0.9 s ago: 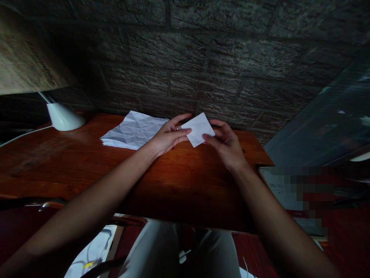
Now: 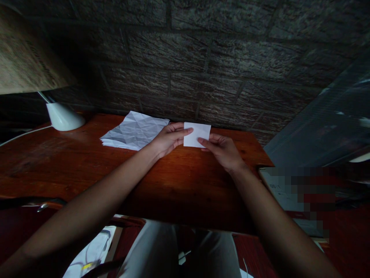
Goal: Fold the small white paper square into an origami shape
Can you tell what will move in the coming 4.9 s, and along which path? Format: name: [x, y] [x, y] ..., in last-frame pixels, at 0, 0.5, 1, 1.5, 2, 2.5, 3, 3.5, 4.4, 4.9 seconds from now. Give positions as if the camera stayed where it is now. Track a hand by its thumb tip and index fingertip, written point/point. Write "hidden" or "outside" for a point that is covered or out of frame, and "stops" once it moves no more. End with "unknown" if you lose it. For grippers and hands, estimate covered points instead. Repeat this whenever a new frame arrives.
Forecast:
left hand: [194, 130]/[194, 128] [195, 138]/[191, 134] [192, 132]/[189, 135] [192, 139]/[195, 131] [194, 133]/[194, 118] [195, 134]/[195, 122] [194, 132]/[193, 125] [196, 135]/[196, 131] [196, 134]/[196, 130] [195, 132]/[192, 125]
right hand: [196, 140]/[196, 138] [200, 138]/[198, 135] [207, 136]/[201, 130] [205, 132]/[204, 128] [206, 132]/[204, 128] [204, 132]/[204, 129] [201, 135]/[203, 134] [197, 139]/[199, 138] [201, 133]/[200, 136] [198, 137]/[200, 134]

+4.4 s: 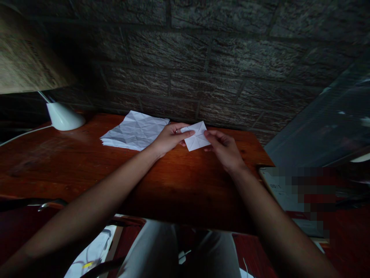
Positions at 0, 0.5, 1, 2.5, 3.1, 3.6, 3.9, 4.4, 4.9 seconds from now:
small folded white paper square: [196, 136] [192, 133] [191, 128] [196, 145] [196, 145] [198, 145] [199, 145] [198, 142] [193, 132]
left hand: [196, 133]/[197, 129] [195, 131]/[192, 124] [196, 133]/[194, 127] [199, 137]/[197, 134] [197, 132]/[197, 128] [197, 135]/[198, 133] [199, 139]/[199, 131] [201, 140]/[200, 125] [193, 131]/[190, 122]
right hand: [201, 132]/[200, 135] [198, 136]/[201, 133] [203, 134]/[203, 129] [198, 139]/[195, 133] [199, 139]/[196, 132] [200, 138]/[198, 131] [200, 137]/[198, 130] [200, 137]/[198, 129] [199, 147]/[196, 131]

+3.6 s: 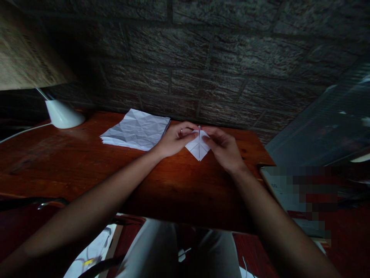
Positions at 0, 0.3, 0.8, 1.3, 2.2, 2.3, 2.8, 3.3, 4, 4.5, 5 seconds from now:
small folded white paper square: [199, 144] [200, 144] [200, 141] [194, 131] [193, 125] [193, 126] [192, 128] [197, 141] [196, 146] [194, 147] [197, 144]
left hand: [199, 134]/[199, 132] [200, 138]/[200, 130] [202, 140]/[201, 125] [194, 130]/[191, 121] [199, 132]/[193, 115] [199, 131]/[194, 119] [198, 131]/[192, 114] [203, 143]/[203, 121] [202, 140]/[205, 131] [202, 141]/[202, 135] [197, 138]/[202, 127]
right hand: [201, 137]/[199, 130] [201, 136]/[199, 129] [201, 137]/[199, 128] [200, 146]/[197, 130] [199, 137]/[199, 134] stops

